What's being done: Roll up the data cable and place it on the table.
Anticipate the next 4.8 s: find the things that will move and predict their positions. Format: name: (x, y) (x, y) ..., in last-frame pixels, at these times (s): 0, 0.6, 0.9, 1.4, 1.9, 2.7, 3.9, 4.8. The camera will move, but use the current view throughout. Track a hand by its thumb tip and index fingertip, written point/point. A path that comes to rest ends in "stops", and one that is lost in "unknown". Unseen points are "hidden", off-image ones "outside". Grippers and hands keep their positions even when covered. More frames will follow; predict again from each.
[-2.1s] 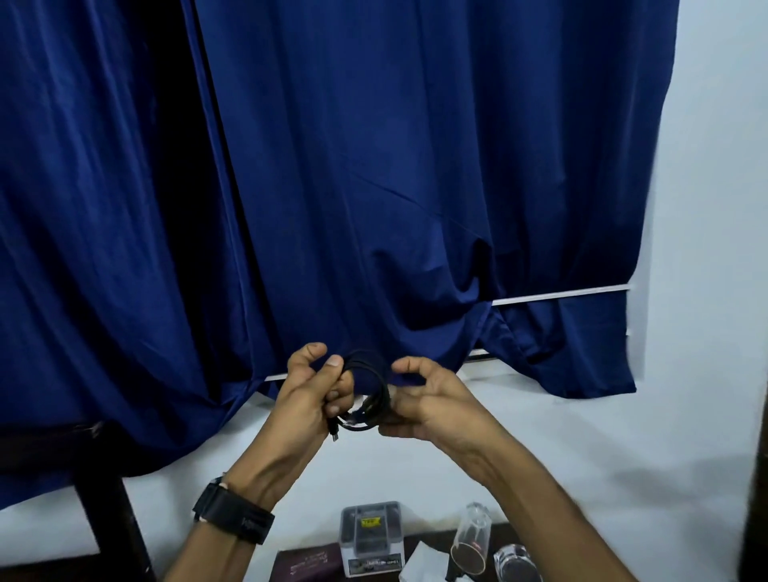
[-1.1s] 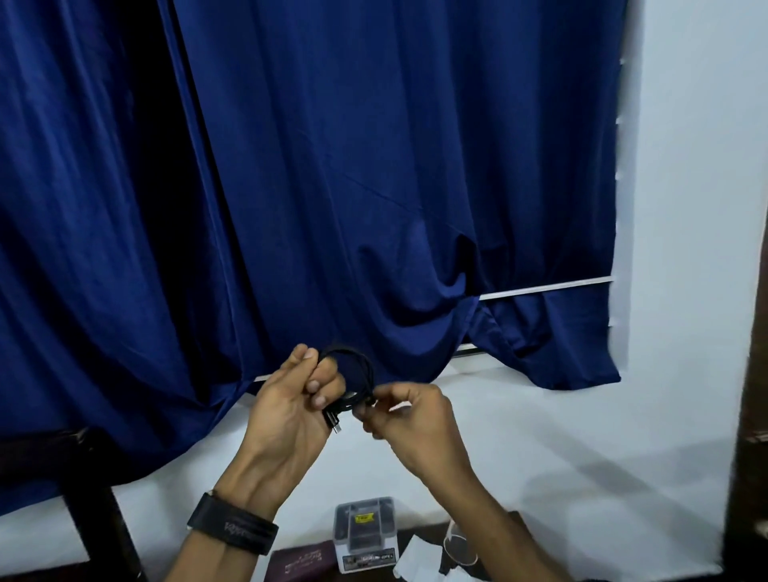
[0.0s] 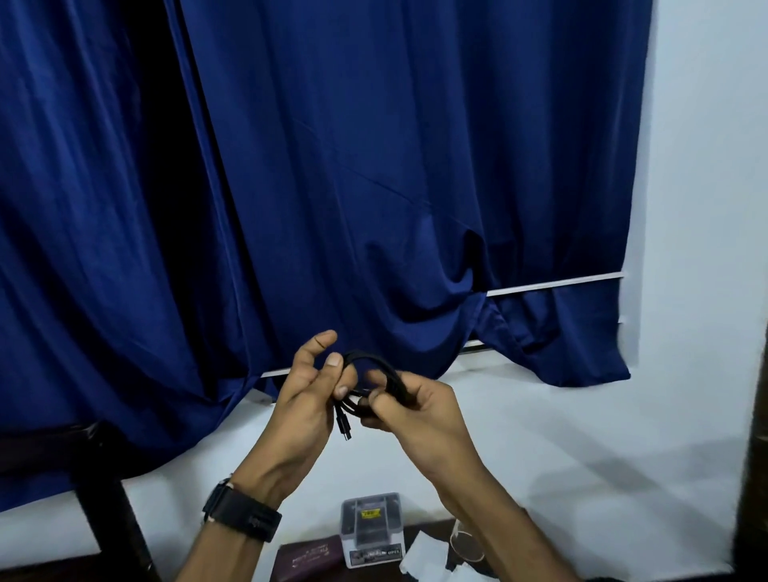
black coiled data cable: (371, 386) (381, 389) (382, 394) (377, 391) (385, 418) (403, 413) (388, 411) (398, 420)
left hand: (338, 352)/(341, 336) (358, 354)/(358, 342) (352, 357)/(355, 353) (347, 350)/(346, 359) (378, 368)/(369, 359) (392, 407)/(341, 342) (371, 389)/(348, 343) (371, 401)/(361, 355)
right hand: (373, 395)/(357, 387) (380, 412)/(385, 355) (389, 410)/(396, 357) (361, 418)/(380, 362) (386, 407)/(380, 390) (422, 372)/(405, 381) (413, 372)/(389, 363) (408, 378)/(380, 394)

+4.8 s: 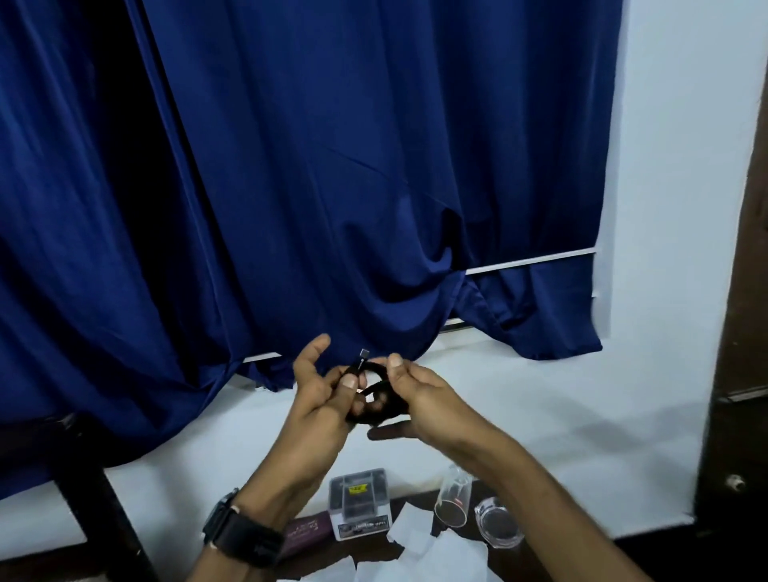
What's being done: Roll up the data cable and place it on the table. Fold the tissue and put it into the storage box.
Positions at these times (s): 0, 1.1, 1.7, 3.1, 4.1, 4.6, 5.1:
black coiled data cable: (376, 394) (389, 402) (385, 412) (458, 490) (409, 514) (402, 503) (402, 503)
white tissue stack: (410, 527) (410, 527) (410, 527) (410, 527) (410, 527) (397, 538) (406, 518)
left hand: (350, 377)/(337, 332) (388, 398)/(356, 337) (373, 385)/(341, 353) (437, 541)/(424, 510) (405, 542)/(399, 521) (392, 539)/(382, 526) (393, 512)/(390, 492)
right hand: (384, 353)/(358, 369) (411, 356)/(383, 365) (393, 389)/(380, 375) (465, 496)/(463, 492) (408, 499)/(413, 494) (436, 495)/(432, 492) (444, 547)/(445, 531)

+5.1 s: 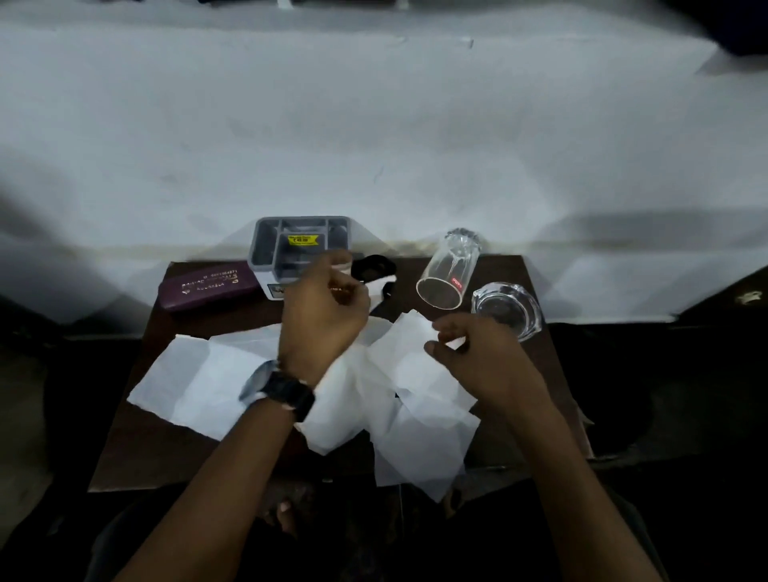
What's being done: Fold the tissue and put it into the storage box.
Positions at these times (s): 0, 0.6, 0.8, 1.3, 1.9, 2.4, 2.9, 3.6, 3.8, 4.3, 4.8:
white tissue stack: (374, 294) (364, 329) (328, 299) (305, 298) (325, 304) (326, 306) (326, 306) (363, 301) (363, 300) (339, 290) (355, 294)
left hand: (355, 288)/(353, 258) (346, 303)/(364, 292) (301, 286)/(304, 273) (289, 281)/(292, 277) (313, 283)/(319, 279) (310, 281)/(311, 278) (313, 279)/(317, 282) (338, 285)/(360, 281) (342, 276)/(360, 278) (320, 278)/(322, 268) (337, 287)/(342, 268)
right hand: (425, 342)/(431, 320) (364, 294)/(363, 291) (391, 364)/(409, 332) (416, 367)/(366, 329) (406, 362)/(371, 340) (398, 355)/(381, 348) (395, 354)/(382, 350) (381, 283)/(374, 286) (384, 284)/(376, 289) (362, 426)/(360, 349) (364, 284)/(362, 290)

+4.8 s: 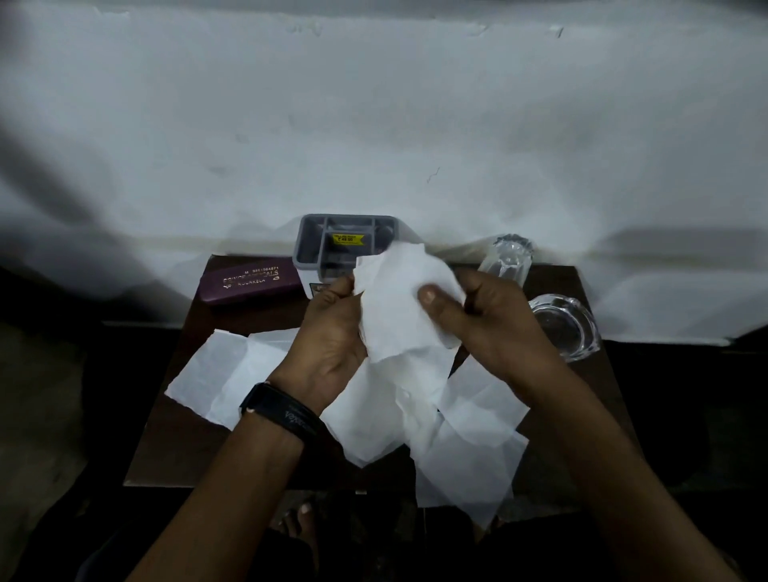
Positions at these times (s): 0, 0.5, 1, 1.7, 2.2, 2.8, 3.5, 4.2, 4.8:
white tissue stack: (406, 300) (412, 310) (417, 305) (429, 283) (431, 276) (422, 299) (405, 299) (405, 273) (392, 234)
left hand: (390, 291)/(393, 272) (387, 258)/(414, 272) (408, 300)/(405, 274) (426, 348)/(410, 279) (417, 283)/(417, 268) (421, 302)/(410, 276) (373, 253)/(391, 269) (366, 273)/(349, 257) (333, 260)/(325, 255)
right hand: (423, 290)/(420, 298) (419, 295)/(430, 271) (419, 311)/(410, 292) (441, 286)/(442, 263) (455, 267)/(453, 257) (428, 280)/(439, 251) (438, 313)/(429, 294) (428, 265)/(428, 260) (405, 231)/(404, 243)

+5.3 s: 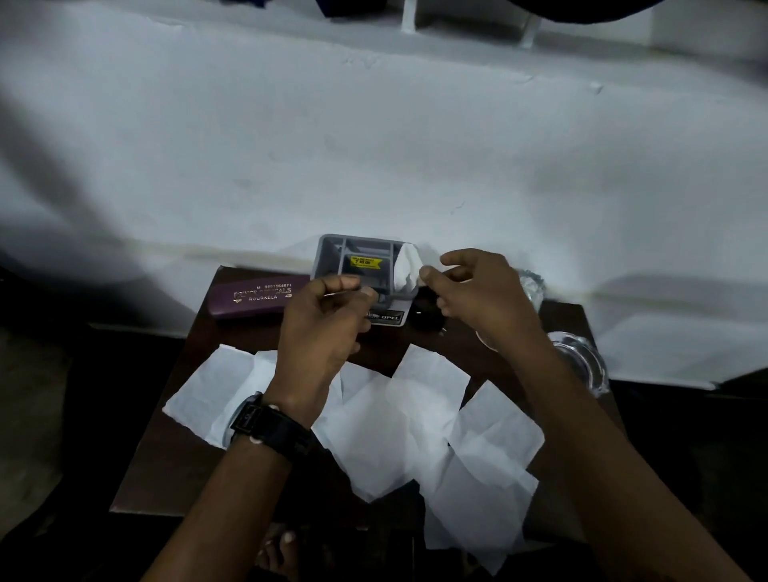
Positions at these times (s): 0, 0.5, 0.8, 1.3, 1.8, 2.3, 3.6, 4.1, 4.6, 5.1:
white tissue stack: (372, 438) (372, 438) (379, 444) (380, 430) (399, 352) (422, 311) (398, 304) (421, 314) (425, 314) (423, 301)
left hand: (369, 285)/(360, 277) (371, 407)/(384, 359) (379, 417)/(390, 347) (390, 379)/(398, 364) (374, 318)/(377, 324) (395, 299)/(402, 295) (402, 303)/(394, 281) (409, 330)/(416, 294) (380, 273)/(417, 274) (377, 285)/(400, 280)
right hand: (420, 269)/(437, 260) (442, 398)/(429, 359) (435, 393)/(396, 363) (449, 360)/(450, 346) (491, 303)/(480, 284) (449, 316)/(439, 304) (518, 292)/(496, 273) (443, 299)/(446, 283) (437, 294)/(433, 293) (486, 267)/(483, 265)

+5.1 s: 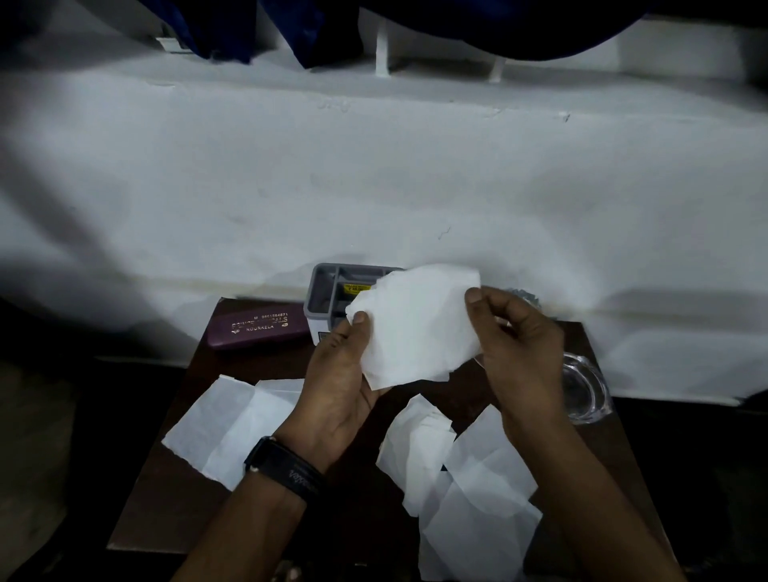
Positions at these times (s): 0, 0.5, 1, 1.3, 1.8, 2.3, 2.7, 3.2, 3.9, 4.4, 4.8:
white tissue stack: (409, 329) (410, 333) (411, 332) (410, 336) (398, 337) (408, 337) (409, 341) (423, 352) (415, 352) (414, 346) (410, 330)
left hand: (365, 314)/(388, 308) (383, 320)/(396, 308) (390, 338)/(398, 307) (391, 322)/(404, 305) (374, 315)/(388, 310) (408, 323)/(407, 303) (403, 338)/(398, 308) (408, 350)/(404, 325) (414, 345)/(402, 322) (414, 352)/(396, 314) (404, 353)/(382, 318)
right hand: (470, 292)/(466, 291) (459, 301)/(453, 299) (461, 297)/(457, 295) (438, 315)/(433, 323) (503, 284)/(495, 277) (449, 303)/(444, 301) (435, 313)/(417, 318) (436, 339)/(433, 322) (455, 354)/(437, 347) (433, 329)/(438, 309) (420, 335)/(423, 317)

